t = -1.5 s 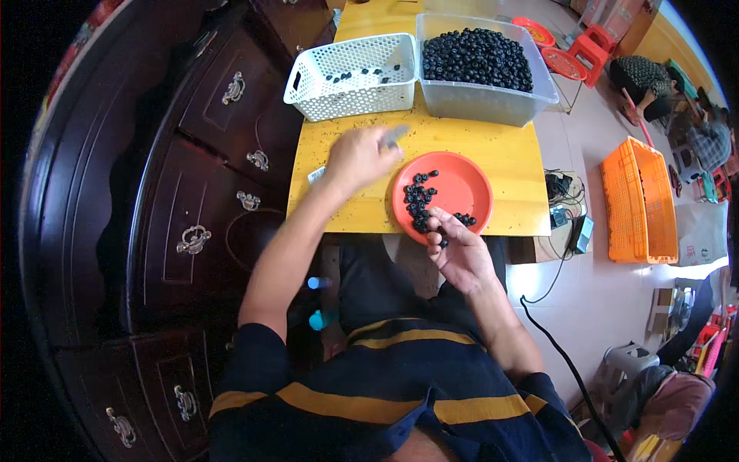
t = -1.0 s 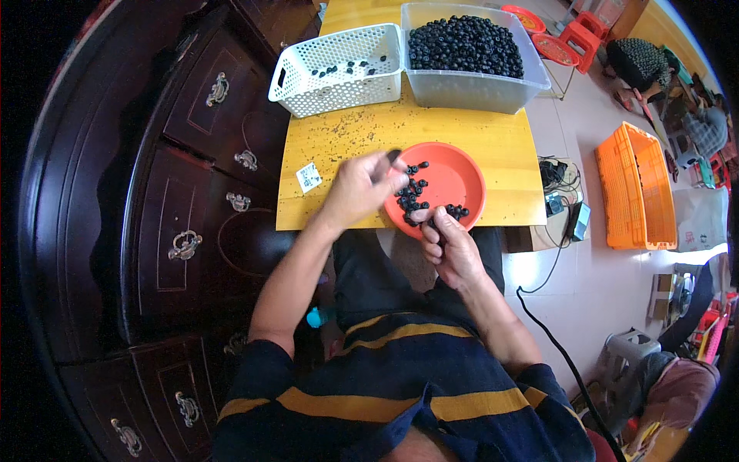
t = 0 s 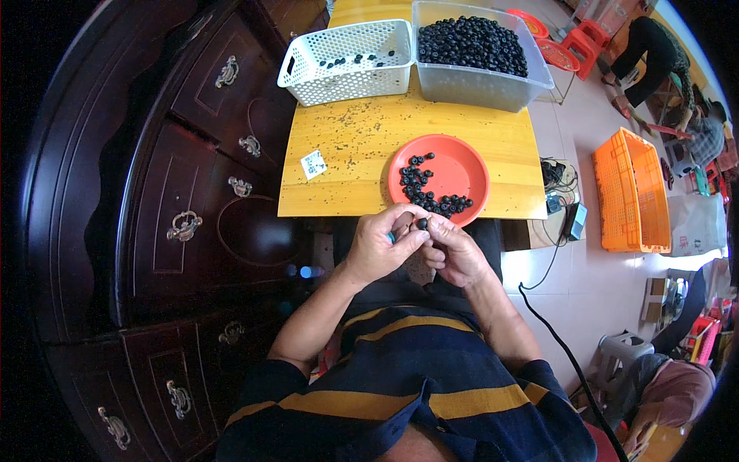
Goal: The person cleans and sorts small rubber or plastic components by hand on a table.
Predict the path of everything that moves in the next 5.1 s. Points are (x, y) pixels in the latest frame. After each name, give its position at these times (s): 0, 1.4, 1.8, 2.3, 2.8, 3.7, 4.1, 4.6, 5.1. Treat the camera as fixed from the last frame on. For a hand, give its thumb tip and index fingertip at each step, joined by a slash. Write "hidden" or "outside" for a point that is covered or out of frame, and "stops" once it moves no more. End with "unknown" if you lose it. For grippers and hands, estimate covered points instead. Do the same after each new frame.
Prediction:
small knife with teal handle: (401, 230) (422, 223) (423, 230) (423, 217) (413, 227) (412, 200) (348, 61) (406, 156) (427, 218)
small black rubber part: (421, 224) (426, 230) (426, 229) (427, 227) (438, 224) hidden hidden hidden hidden
left hand: (420, 234)/(424, 216) (435, 241)/(409, 223) (435, 244)/(406, 228) (440, 238)/(410, 220) (442, 231)/(436, 212) (434, 212)/(433, 205) (356, 74)/(343, 73) (421, 165)/(416, 158) (436, 225)/(432, 207)
right hand: (432, 217)/(423, 226) (434, 220)/(435, 229) (431, 218)/(431, 227) (439, 217)/(432, 220) (447, 213)/(430, 217) (445, 202)/(437, 213) (451, 199)/(441, 185) (469, 177)/(440, 170) (460, 186)/(422, 179)

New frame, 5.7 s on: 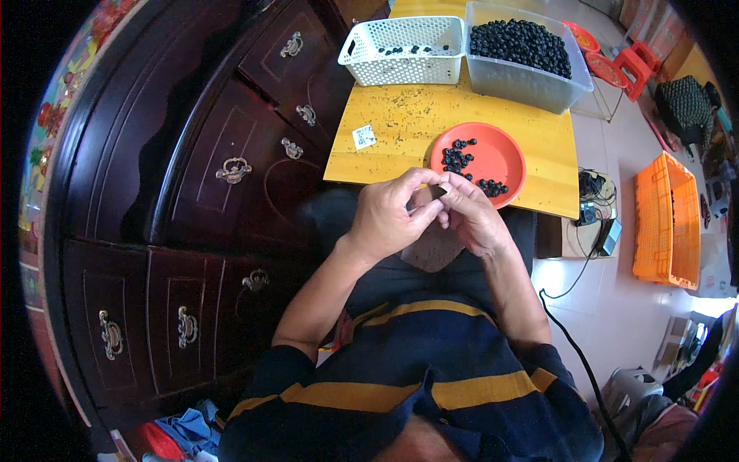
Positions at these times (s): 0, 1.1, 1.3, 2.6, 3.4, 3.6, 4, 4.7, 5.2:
small knife with teal handle: (427, 196) (426, 213) (436, 208) (479, 185) (464, 202) (455, 227) (428, 242) stops
small black rubber part: hidden (451, 204) (455, 209) hidden (505, 173) (470, 142) (427, 38) hidden hidden
left hand: (438, 204)/(436, 180) (451, 212)/(431, 206) (462, 219)/(438, 206) (492, 198)/(467, 188) (475, 219)/(467, 218) (460, 243)/(444, 240) (434, 255)/(418, 254) (437, 251)/(423, 250) (437, 253)/(425, 250)
right hand: (445, 181)/(434, 188) (461, 194)/(447, 205) (467, 195)/(454, 206) (494, 178)/(490, 190) (517, 165)/(502, 172) (481, 135)/(469, 141) (429, 39)/(427, 42) (185, 325)/(142, 238) (449, 269)/(433, 235)

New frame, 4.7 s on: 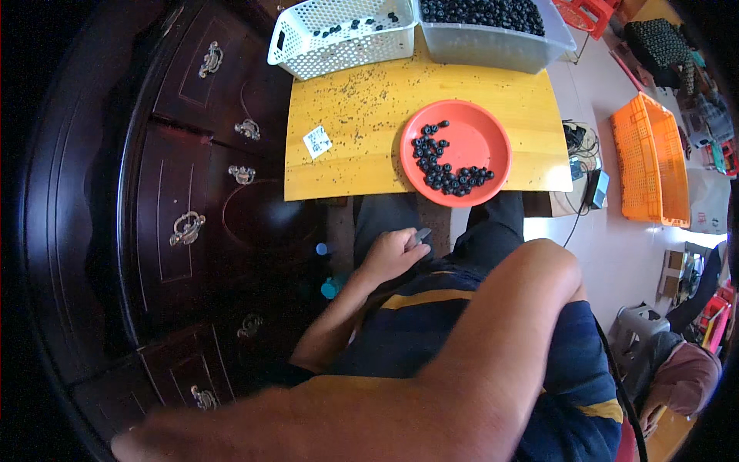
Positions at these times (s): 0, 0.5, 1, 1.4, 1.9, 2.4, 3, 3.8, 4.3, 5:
small knife with teal handle: (418, 238) (419, 240) (416, 241) (414, 244) (413, 244) (410, 245) (410, 244) (407, 237) (406, 256) (408, 251)
handful of small black rubber parts: (473, 177) (473, 177) hidden hidden hidden (473, 158) (494, 163) (470, 238) (461, 247) (447, 259)
left hand: (425, 250)/(410, 251) (426, 251)/(412, 249) (424, 253)/(410, 252) (422, 254)/(407, 254) (421, 254)/(407, 254) (419, 255)/(405, 254) (419, 254)/(402, 255) (417, 250)/(411, 247) (423, 253)/(424, 235) (430, 247)/(430, 230)
right hand: outside (462, 374)/(439, 344) (456, 210)/(462, 170) (454, 208)/(464, 180) (453, 186)/(467, 183) (458, 156)/(469, 152) (493, 132)/(483, 145) (468, 208)/(449, 213) (427, 241)/(414, 253) (439, 228)/(430, 237)

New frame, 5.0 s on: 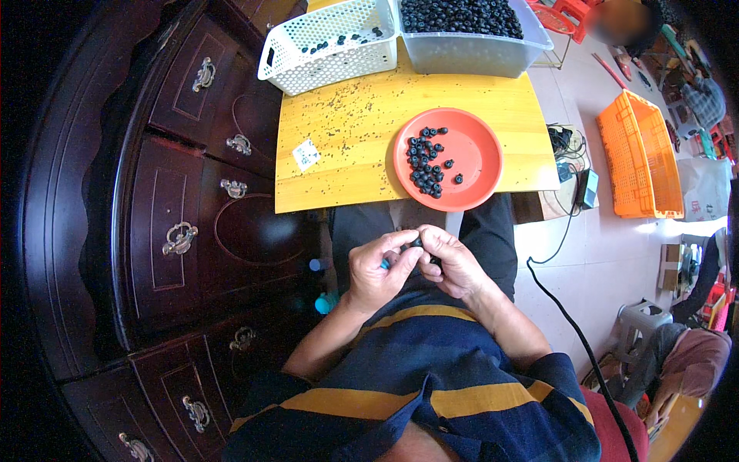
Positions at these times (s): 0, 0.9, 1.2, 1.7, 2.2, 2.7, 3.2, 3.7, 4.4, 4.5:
small knife with teal handle: (396, 255) (410, 244) (409, 245) (413, 242) (413, 236) (416, 234) (418, 231) (311, 24) (329, 90) (329, 93)
white perforated plastic basket: (330, 45) (330, 45) (330, 45) (330, 45) (330, 45) (330, 45) (330, 45) (327, 42) (330, 67) (330, 69)
left hand: (418, 251)/(417, 233) (428, 263)/(398, 244) (427, 263)/(397, 246) (426, 257)/(399, 247) (428, 251)/(401, 241) (431, 248)/(402, 238) (431, 237)/(414, 228) (335, 39)/(315, 44) (336, 97)/(322, 95) (337, 103)/(322, 100)
right hand: (427, 231)/(418, 241) (423, 241)/(420, 250) (424, 239)/(420, 250) (426, 234)/(420, 245) (427, 232)/(421, 237) (431, 230)/(424, 235) (430, 222)/(425, 231) (430, 233)/(417, 225) (428, 229)/(409, 234) (427, 230)/(408, 235)

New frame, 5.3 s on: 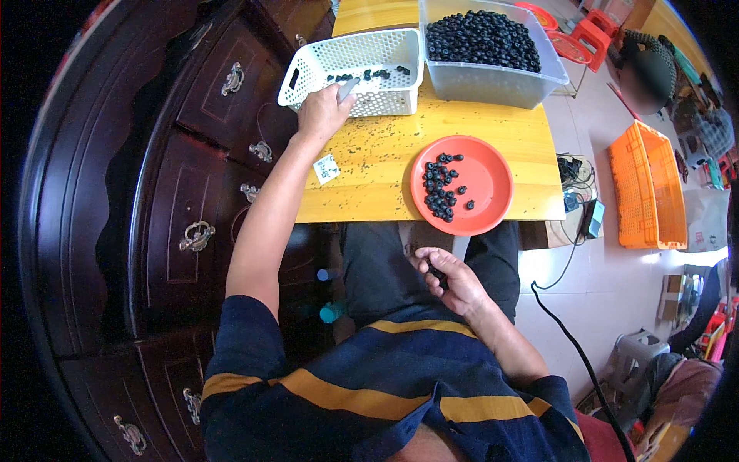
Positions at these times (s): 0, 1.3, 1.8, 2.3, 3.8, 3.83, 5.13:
small knife with teal handle: (346, 89) (427, 258) (426, 247) (423, 254) (440, 243) stops
handful of small black rubber parts: (438, 275) (439, 274) (450, 270) (451, 269) hidden hidden hidden
left hand: (355, 97)/(341, 96) (428, 268)/(431, 249) (434, 254)/(432, 245) (436, 256)/(438, 240) (459, 264)/(436, 239) (459, 265)/(435, 240) (455, 257)/(448, 239)
right hand: (435, 251)/(421, 255) (436, 245)/(422, 253) (450, 242)/(432, 246) (449, 243)/(442, 252) (463, 241)/(450, 245) (462, 241)/(450, 245) (457, 238)/(450, 248)

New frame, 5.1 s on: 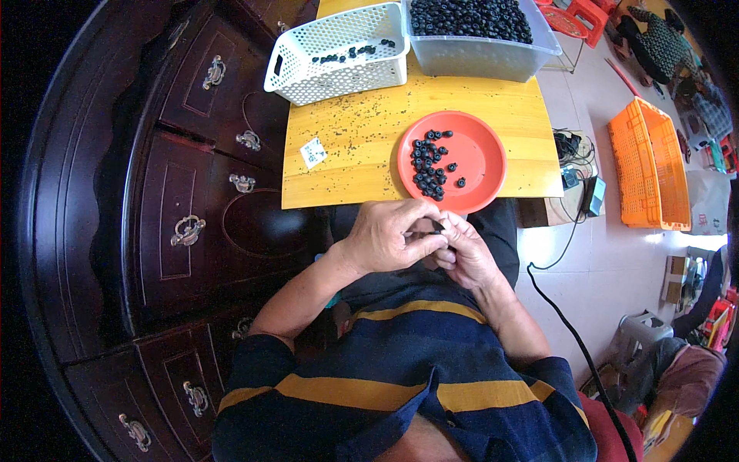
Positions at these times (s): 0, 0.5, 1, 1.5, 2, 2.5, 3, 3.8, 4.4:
small knife with teal handle: (427, 226) (356, 67) (397, 149) (436, 230) (439, 228) (414, 229) (429, 230) stops
handful of small black rubber parts: hidden (436, 260) (448, 248) hidden hidden hidden hidden hidden hidden
left hand: (444, 238)/(436, 219) (369, 85)/(349, 84) (400, 153)/(397, 162) (450, 249)/(438, 227) (441, 240)/(439, 222) (438, 231)/(435, 220) (447, 247)/(434, 224) (446, 243)/(419, 232) (451, 243)/(427, 223)
right hand: (446, 218)/(439, 228) (430, 236)/(412, 234) (447, 218)/(424, 229) (448, 214)/(433, 226) (447, 212)/(428, 216) (448, 223)/(439, 233) (454, 223)/(442, 225) (452, 224)/(445, 230) (449, 224)/(442, 222)

